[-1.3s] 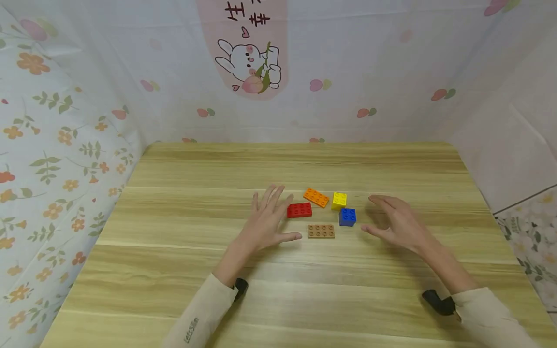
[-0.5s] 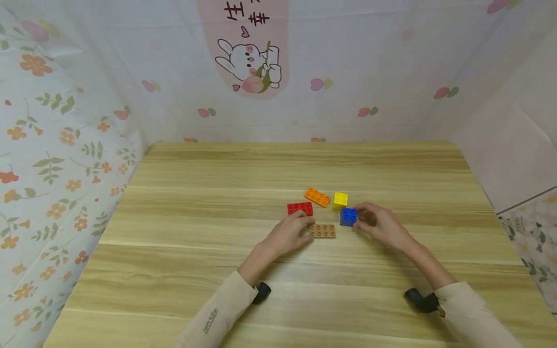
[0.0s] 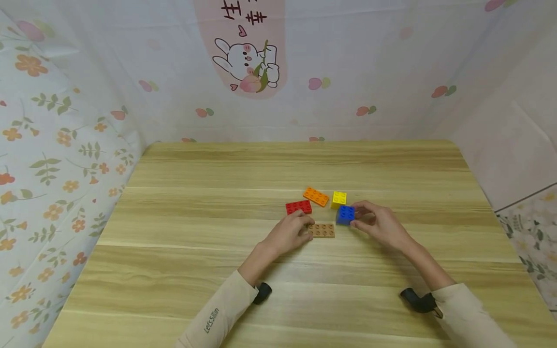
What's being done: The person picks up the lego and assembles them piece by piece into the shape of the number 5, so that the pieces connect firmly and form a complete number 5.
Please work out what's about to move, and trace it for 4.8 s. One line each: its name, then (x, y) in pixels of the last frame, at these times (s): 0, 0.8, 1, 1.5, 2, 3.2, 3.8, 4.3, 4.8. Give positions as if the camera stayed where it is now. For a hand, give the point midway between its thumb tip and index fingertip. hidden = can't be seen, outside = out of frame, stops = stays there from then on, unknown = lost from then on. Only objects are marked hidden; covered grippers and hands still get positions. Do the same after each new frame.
blue square lego brick: (346, 215) (337, 219) (335, 219) (331, 225) stops
right hand: (354, 216) (346, 220) (344, 221) (340, 226) stops

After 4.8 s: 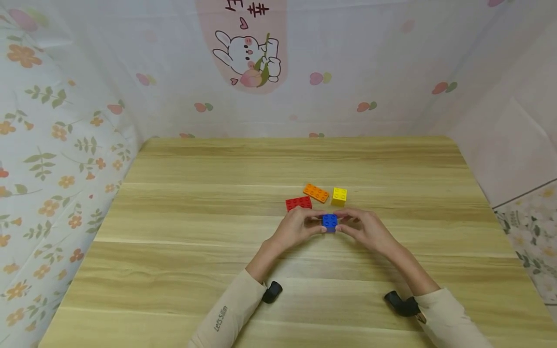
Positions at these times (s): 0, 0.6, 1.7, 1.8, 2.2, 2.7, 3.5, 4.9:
red rectangular lego brick: (298, 203) (298, 203) (300, 205) (300, 205) (301, 204) (305, 205) (321, 214) (325, 218)
left hand: (330, 223) (330, 222) (298, 206) (298, 207) (299, 205) (302, 207) (319, 214) (323, 218)
right hand: (338, 222) (338, 223) (347, 219) (349, 219) (353, 215) (347, 212) (339, 214) (342, 219)

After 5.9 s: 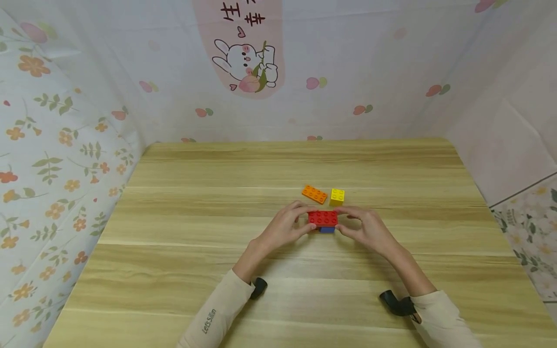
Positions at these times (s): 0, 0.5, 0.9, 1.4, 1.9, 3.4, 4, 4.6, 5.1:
left hand: (321, 218) (320, 219) (320, 220) (320, 219) (320, 219) (315, 211) (311, 207) stops
right hand: (339, 220) (339, 220) (339, 219) (339, 220) (338, 220) (339, 222) (349, 200) (344, 197) (342, 196)

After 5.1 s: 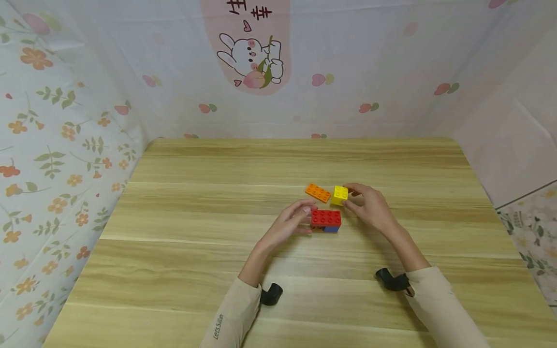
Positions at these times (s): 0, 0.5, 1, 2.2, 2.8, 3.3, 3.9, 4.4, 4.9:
yellow square lego brick: (340, 195) (337, 196) (331, 203) (321, 212) stops
right hand: (346, 195) (344, 196) (338, 205) (327, 213) stops

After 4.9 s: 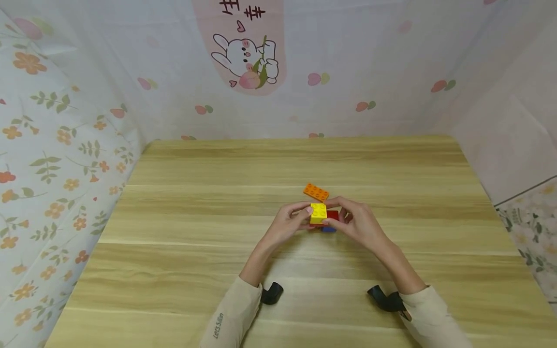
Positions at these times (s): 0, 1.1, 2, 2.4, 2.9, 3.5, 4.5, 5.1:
flat orange lego plate: (316, 192) (316, 192) (319, 192) (324, 188) (326, 185) (326, 186) (328, 198) (328, 205)
left hand: (318, 208) (319, 207) (318, 207) (319, 206) (319, 204) (313, 197) (314, 195) (319, 196)
right hand: (328, 215) (333, 191) (327, 196) (333, 191) (336, 189) (337, 191) (339, 201) (339, 208)

